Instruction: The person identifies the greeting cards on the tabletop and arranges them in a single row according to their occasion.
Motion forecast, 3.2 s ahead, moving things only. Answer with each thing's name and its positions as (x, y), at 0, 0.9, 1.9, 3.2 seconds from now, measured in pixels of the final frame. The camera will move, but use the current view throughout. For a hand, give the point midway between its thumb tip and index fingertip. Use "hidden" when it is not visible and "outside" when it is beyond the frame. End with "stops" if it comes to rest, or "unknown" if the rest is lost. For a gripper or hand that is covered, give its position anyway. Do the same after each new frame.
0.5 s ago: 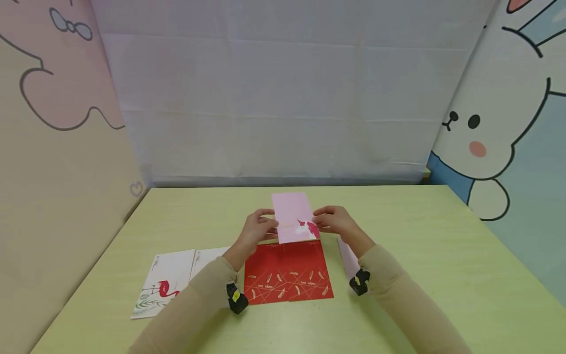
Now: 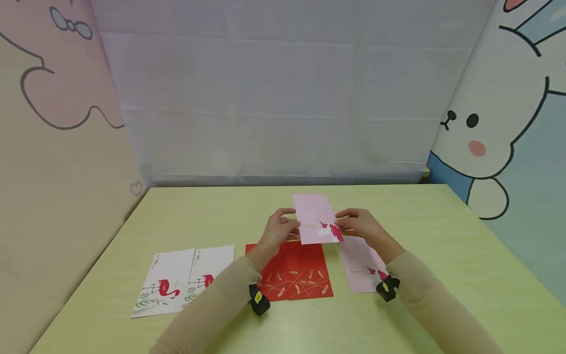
pink unicorn greeting card: (317, 218) (362, 230) (401, 251) hidden
left hand: (296, 217) (340, 227) (381, 252) unknown
right hand: (336, 219) (380, 230) (420, 251) unknown

